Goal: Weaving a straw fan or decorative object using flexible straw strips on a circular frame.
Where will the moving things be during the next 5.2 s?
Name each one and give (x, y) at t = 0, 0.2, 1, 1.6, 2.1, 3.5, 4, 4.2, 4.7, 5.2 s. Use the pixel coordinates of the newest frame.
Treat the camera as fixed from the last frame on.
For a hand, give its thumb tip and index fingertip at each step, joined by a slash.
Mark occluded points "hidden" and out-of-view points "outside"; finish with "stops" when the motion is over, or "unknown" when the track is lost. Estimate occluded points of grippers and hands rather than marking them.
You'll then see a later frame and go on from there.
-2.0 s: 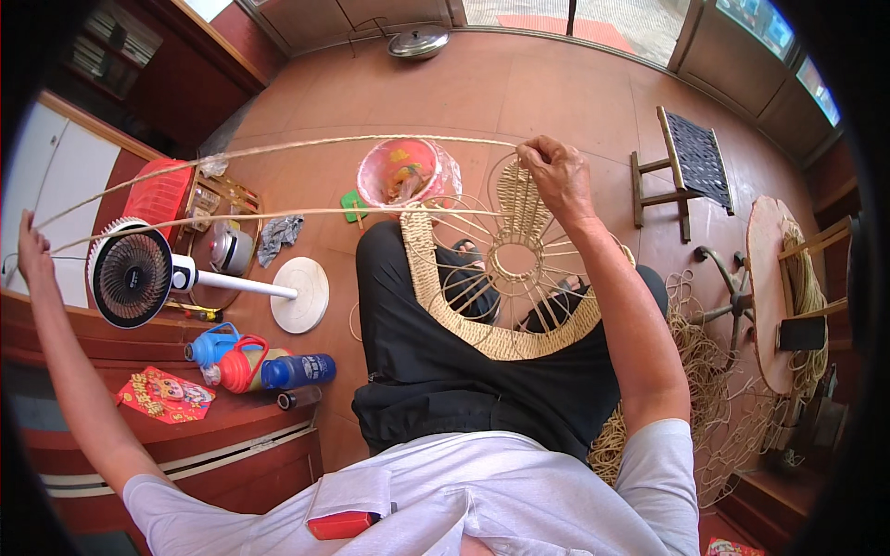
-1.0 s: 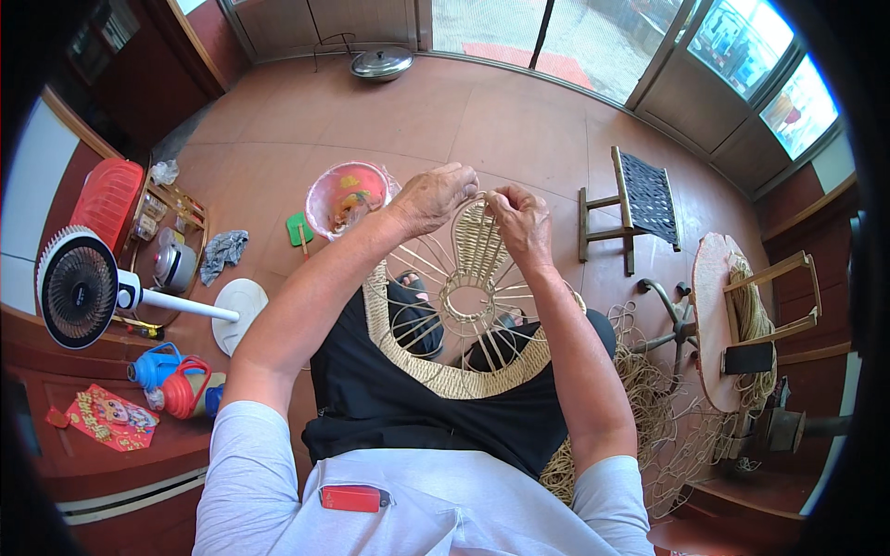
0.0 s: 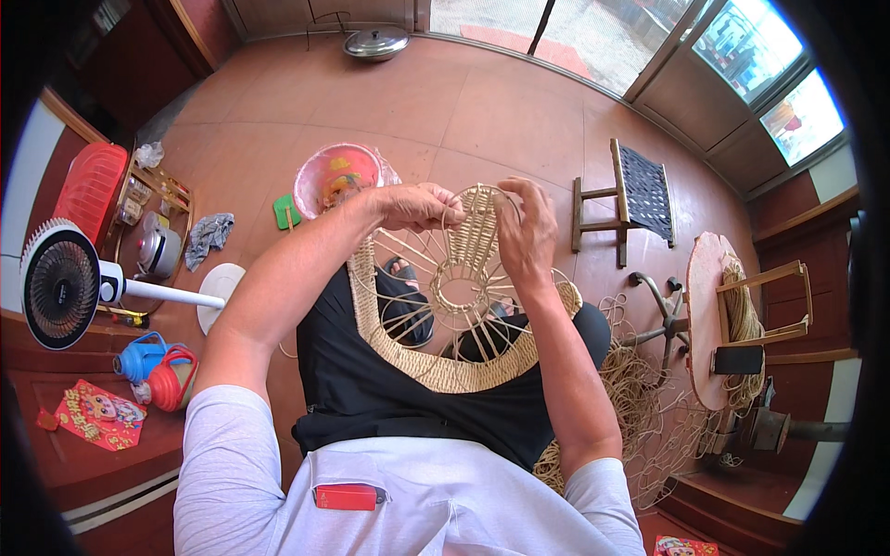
long straw cord: (449, 215) (444, 238) (444, 277) (454, 336) (442, 317) (268, 276) (307, 265) (322, 261) (355, 252) (343, 336)
left hand: (464, 217)/(454, 224) (456, 239)/(448, 242) (442, 278)/(429, 276) (464, 294)/(442, 301) (438, 324)/(432, 327) (54, 340)/(73, 374) unknown
right hand: (500, 197)/(504, 191) (480, 287)/(480, 264) (456, 278)/(454, 274) (454, 356)/(449, 367) (475, 371)/(476, 361) (460, 267)/(472, 268) (465, 262)/(471, 260) (463, 264)/(468, 262) (469, 272)/(459, 260) (472, 273)/(461, 265)

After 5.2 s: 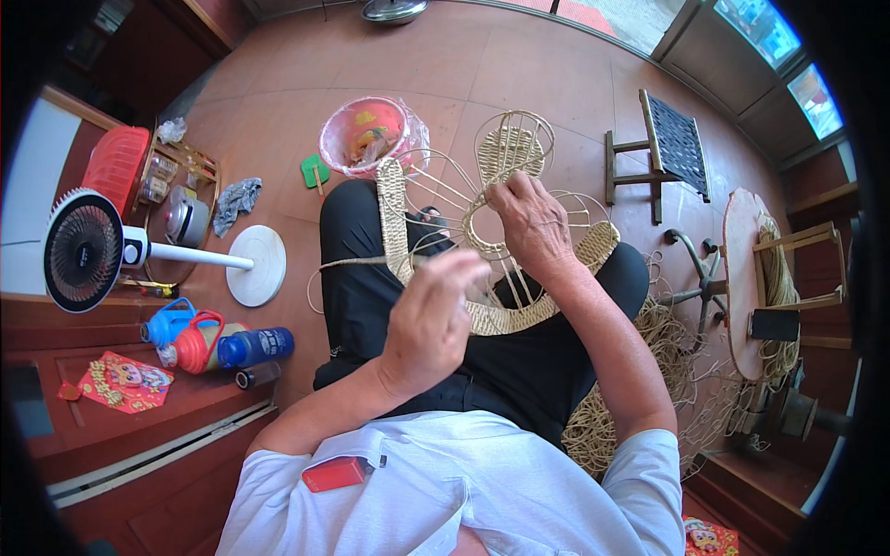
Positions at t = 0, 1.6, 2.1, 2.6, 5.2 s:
flower-shaped wire frame partly woven with straw: (488, 228) (492, 229) (490, 230) (500, 231) (523, 237)
long straw cord: (369, 260) (280, 179) (266, 182) (250, 186) (299, 190)
left hand: (455, 297)/(483, 271) (57, 204)/(73, 230) unknown
right hand: (505, 209)/(495, 200) (487, 201)/(500, 197) (485, 200)/(493, 195) (501, 202)/(504, 199) (484, 198)/(485, 195)

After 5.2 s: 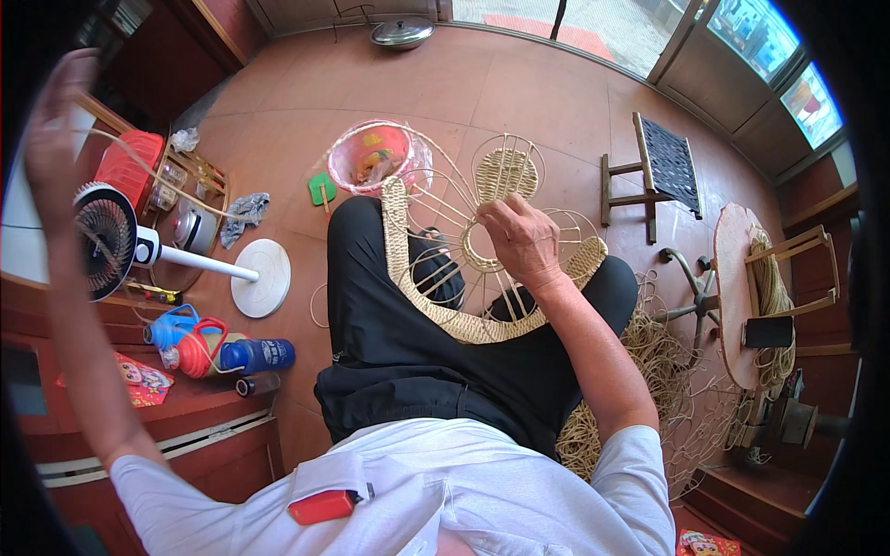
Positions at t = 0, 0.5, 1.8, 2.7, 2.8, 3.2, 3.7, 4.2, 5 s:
flower-shaped wire frame partly woven with straw: (485, 245) (456, 237) (456, 242) (461, 244) (461, 245) (474, 252) (457, 247) (452, 240) (455, 240)
long straw cord: (264, 217) (406, 191) (268, 302) (265, 324) (265, 325) (278, 326) (274, 310) (382, 259) (376, 206)
left hand: (81, 144)/(88, 124) (421, 210)/(424, 201) (455, 181)/(442, 176) (456, 219)/(442, 191) (456, 221)/(444, 194) (464, 232)/(447, 227) (447, 232)/(437, 234) (335, 281)/(322, 298) unknown
right hand: (445, 211)/(445, 207) (464, 218)/(459, 214) (457, 220)/(456, 215) (464, 216)/(457, 211) (464, 217)/(457, 212) (478, 223)/(470, 215) (461, 220)/(456, 213) (449, 222)/(457, 218) (447, 211)/(459, 211)

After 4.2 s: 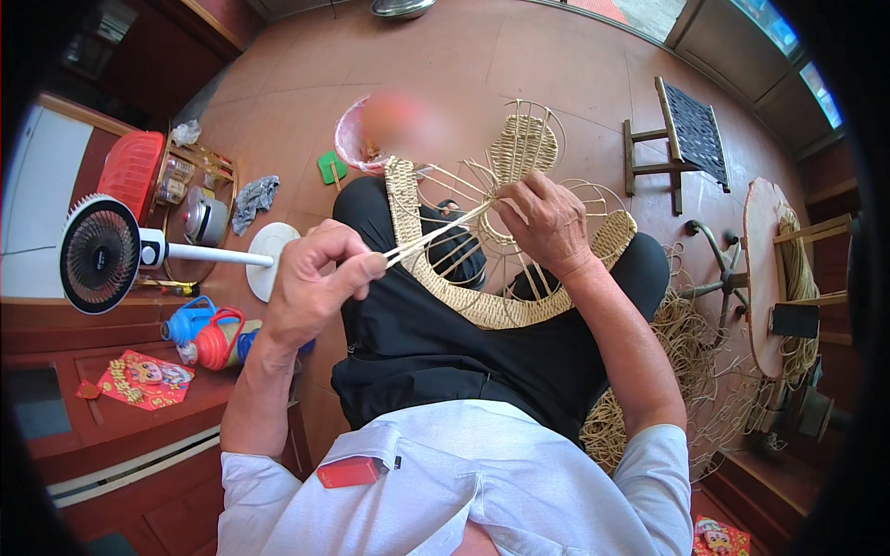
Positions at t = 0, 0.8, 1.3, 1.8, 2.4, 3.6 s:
flower-shaped wire frame partly woven with straw: (503, 224) (506, 224) (503, 226) (510, 222) (522, 229) (472, 196)
long straw cord: (428, 239) (426, 184) (425, 160) (308, 280) (308, 281) hidden
right hand: (502, 204)/(510, 201) (500, 192)/(512, 194) (499, 192)/(510, 194) (513, 184)/(522, 186) (521, 185)/(531, 185) (442, 185)/(456, 159)

